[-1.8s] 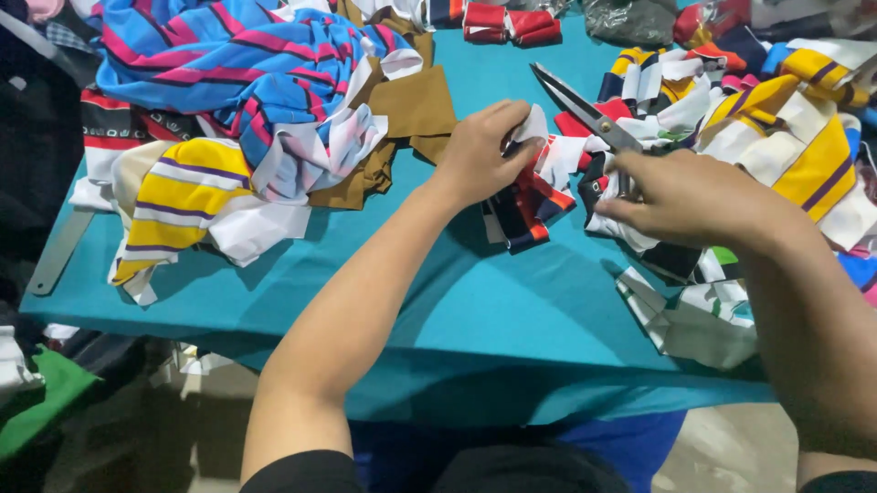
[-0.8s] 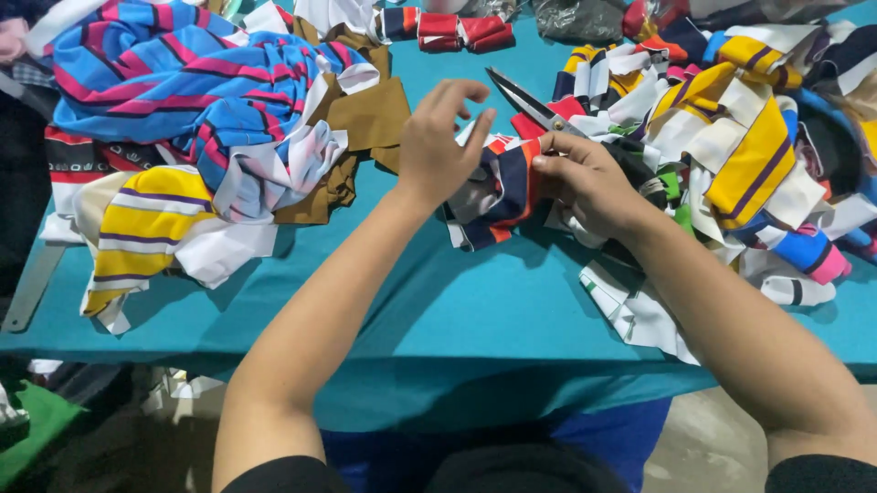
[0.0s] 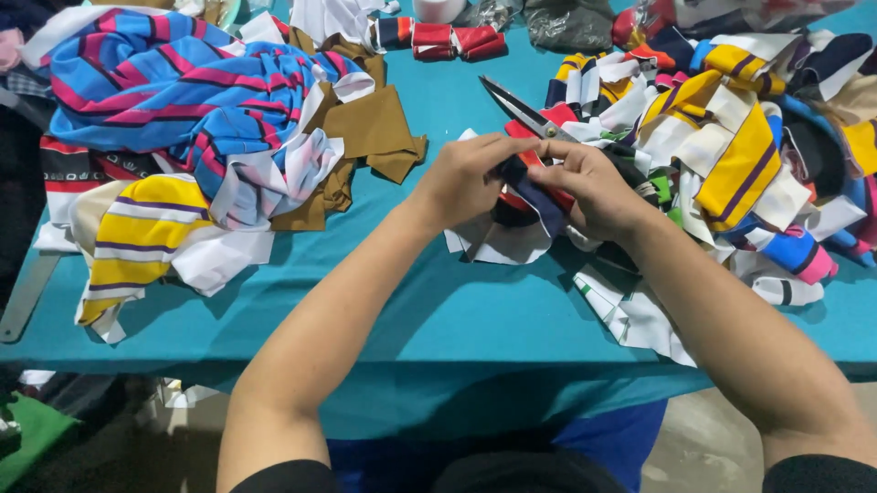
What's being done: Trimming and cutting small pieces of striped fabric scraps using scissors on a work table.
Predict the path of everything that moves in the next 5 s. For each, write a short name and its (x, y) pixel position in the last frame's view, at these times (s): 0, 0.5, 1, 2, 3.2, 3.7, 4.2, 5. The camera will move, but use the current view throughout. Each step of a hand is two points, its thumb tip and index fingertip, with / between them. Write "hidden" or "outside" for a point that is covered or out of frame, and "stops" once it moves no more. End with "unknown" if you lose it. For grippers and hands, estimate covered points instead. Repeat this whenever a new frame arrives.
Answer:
navy, orange and white striped fabric strip: (528, 194) (523, 177) (517, 156) (506, 179) (493, 179) (515, 188) (514, 175) (523, 182)
left hand: (503, 166)/(536, 141) (517, 176)/(521, 107) (484, 149)/(502, 126) (491, 135)/(506, 160) (493, 153)/(484, 166) (522, 174)/(522, 149) (499, 148)/(493, 158) (525, 171)/(530, 155)
right hand: (524, 165)/(516, 155) (549, 162)/(523, 140) (550, 157)/(534, 149) (506, 181)/(496, 175) (509, 202)/(509, 209) (506, 194)/(509, 191) (512, 172)/(512, 179) (518, 181)/(521, 172)

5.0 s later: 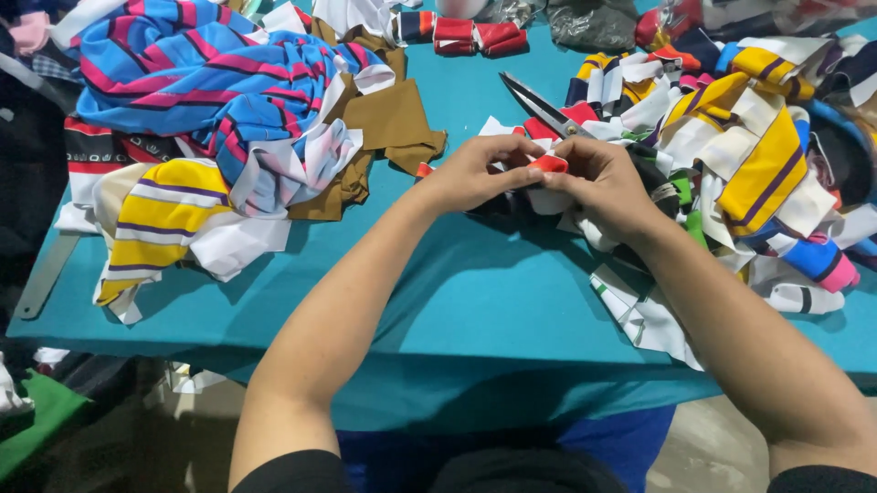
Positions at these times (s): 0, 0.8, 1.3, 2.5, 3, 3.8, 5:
navy, orange and white striped fabric strip: (543, 178) (536, 178) (536, 179) (523, 171) (531, 175) (531, 178) (533, 153)
left hand: (546, 167)/(551, 151) (522, 175)/(524, 170) (522, 162)/(526, 153) (503, 134)/(538, 116) (522, 166)/(541, 161) (547, 158)/(533, 183) (433, 173)/(431, 177)
right hand: (537, 177)/(541, 168) (532, 182)/(534, 157) (546, 160)/(536, 163) (556, 153)/(552, 145) (555, 149)/(557, 147) (551, 151)/(548, 144) (655, 104)/(649, 96)

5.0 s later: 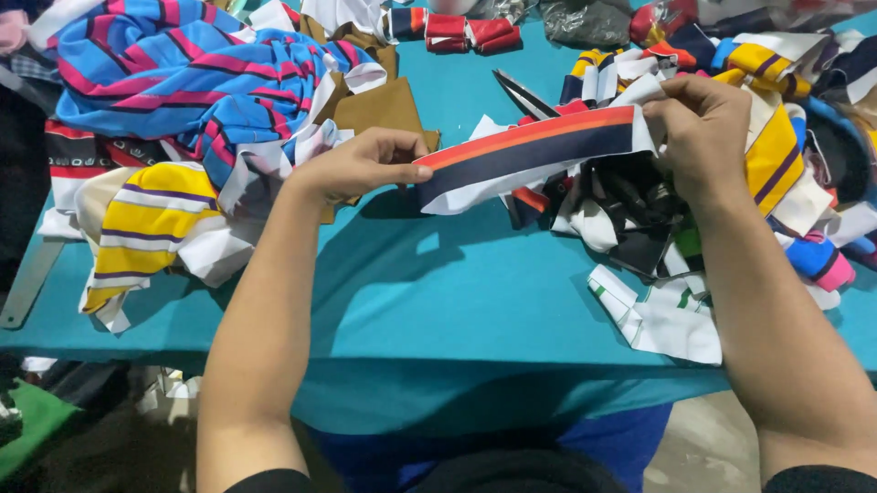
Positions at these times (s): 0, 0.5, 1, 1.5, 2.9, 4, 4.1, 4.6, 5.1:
navy, orange and white striped fabric strip: (528, 153) (523, 157) (515, 166) (525, 178) (526, 154) (521, 156) stops
left hand: (426, 176)/(424, 178) (437, 180)/(428, 186) (473, 153)/(467, 149) (566, 147)/(567, 145) (456, 164)/(414, 174) (429, 171)/(418, 172) (427, 166)/(419, 169) (416, 167)/(406, 157) (421, 160)/(411, 158)
right hand: (650, 102)/(644, 95) (637, 100)/(628, 87) (602, 127)/(602, 90) (586, 157)/(590, 94) (647, 105)/(641, 96) (635, 126)/(639, 111) (634, 125)/(638, 116) (628, 135)/(628, 125) (636, 137)/(638, 130)

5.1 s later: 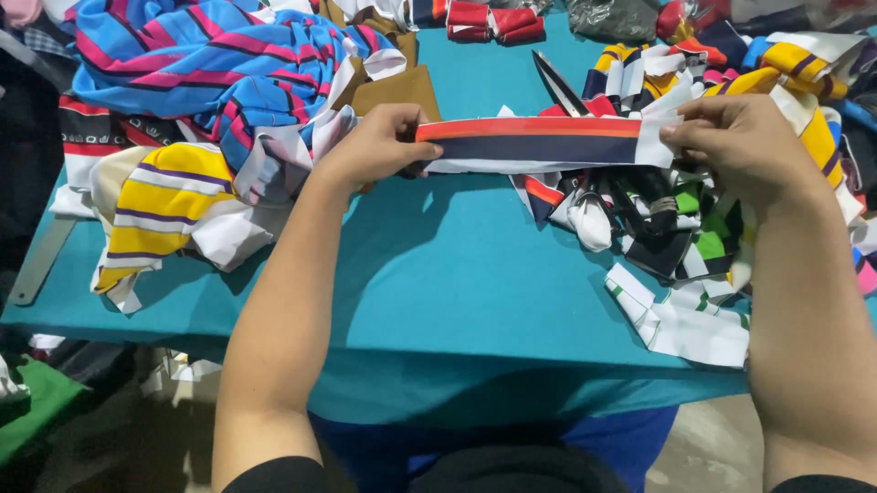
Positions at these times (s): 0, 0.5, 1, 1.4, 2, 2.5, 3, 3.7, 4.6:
navy, orange and white striped fabric strip: (537, 145) (550, 154) (545, 153) (500, 161) (486, 168) (490, 179) (494, 178) (503, 179) (504, 179)
left hand: (440, 150)/(429, 147) (452, 146)/(451, 139) (454, 131)/(441, 123) (492, 141)/(480, 141) (487, 147)/(484, 151) (492, 164)/(492, 163) (492, 165)/(496, 163) (508, 161)/(509, 160) (509, 165)/(509, 160)
right hand: (661, 135)/(664, 127) (663, 133)/(665, 118) (639, 107)/(641, 101) (497, 137)/(497, 133) (515, 156)/(490, 142) (510, 171)/(495, 157) (506, 171)/(495, 153) (501, 173)/(494, 148) (501, 180)/(499, 158)

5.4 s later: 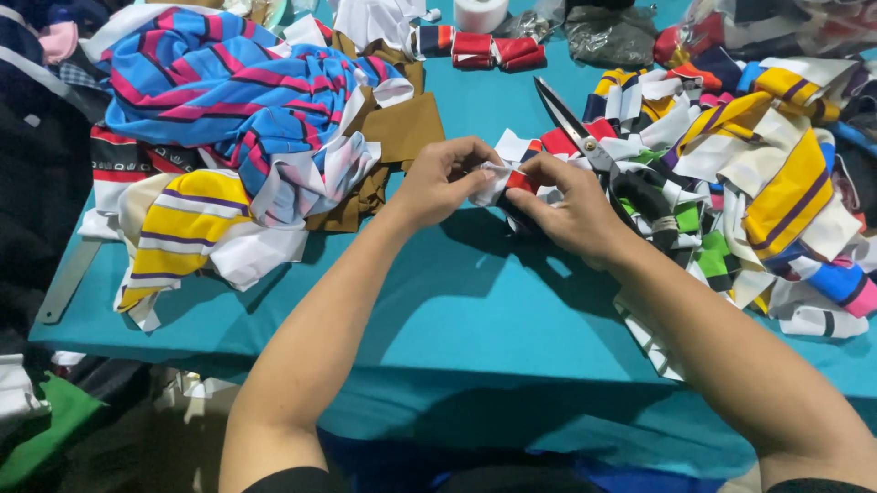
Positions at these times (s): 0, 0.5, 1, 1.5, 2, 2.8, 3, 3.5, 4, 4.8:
navy, orange and white striped fabric strip: (510, 192) (516, 202) (514, 190) (513, 170) (515, 161) (501, 167) (500, 168) (499, 172) (498, 175) (497, 181)
left hand: (494, 170)/(503, 164) (498, 187)/(505, 175) (483, 172)/(494, 165) (466, 152)/(474, 146) (471, 155)/(475, 145) (462, 144)/(466, 138) stops
right hand: (508, 190)/(508, 173) (504, 196)/(507, 182) (523, 188)/(522, 173) (541, 189)/(539, 167) (551, 164)/(559, 137) (539, 172)/(542, 155) (540, 174)/(540, 162) (536, 180)/(531, 166) (535, 180)/(530, 167) (530, 196)/(518, 178)

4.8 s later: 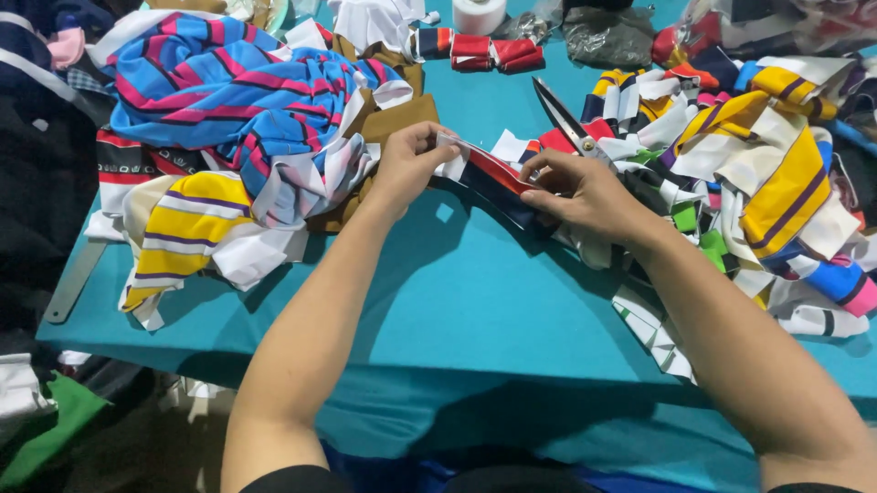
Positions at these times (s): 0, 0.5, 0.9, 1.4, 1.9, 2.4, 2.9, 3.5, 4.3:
navy, orange and white striped fabric strip: (496, 183) (490, 195) (488, 198) (484, 185) (496, 164) (497, 167) (496, 165) (501, 166) (508, 171)
right hand: (528, 197)/(516, 180) (517, 223)/(509, 218) (516, 228)/(508, 230) (517, 208)/(508, 211) (532, 173)/(539, 168) (542, 164)/(549, 161) (540, 164)/(547, 154) (543, 162)/(554, 148) (551, 155)/(551, 148)

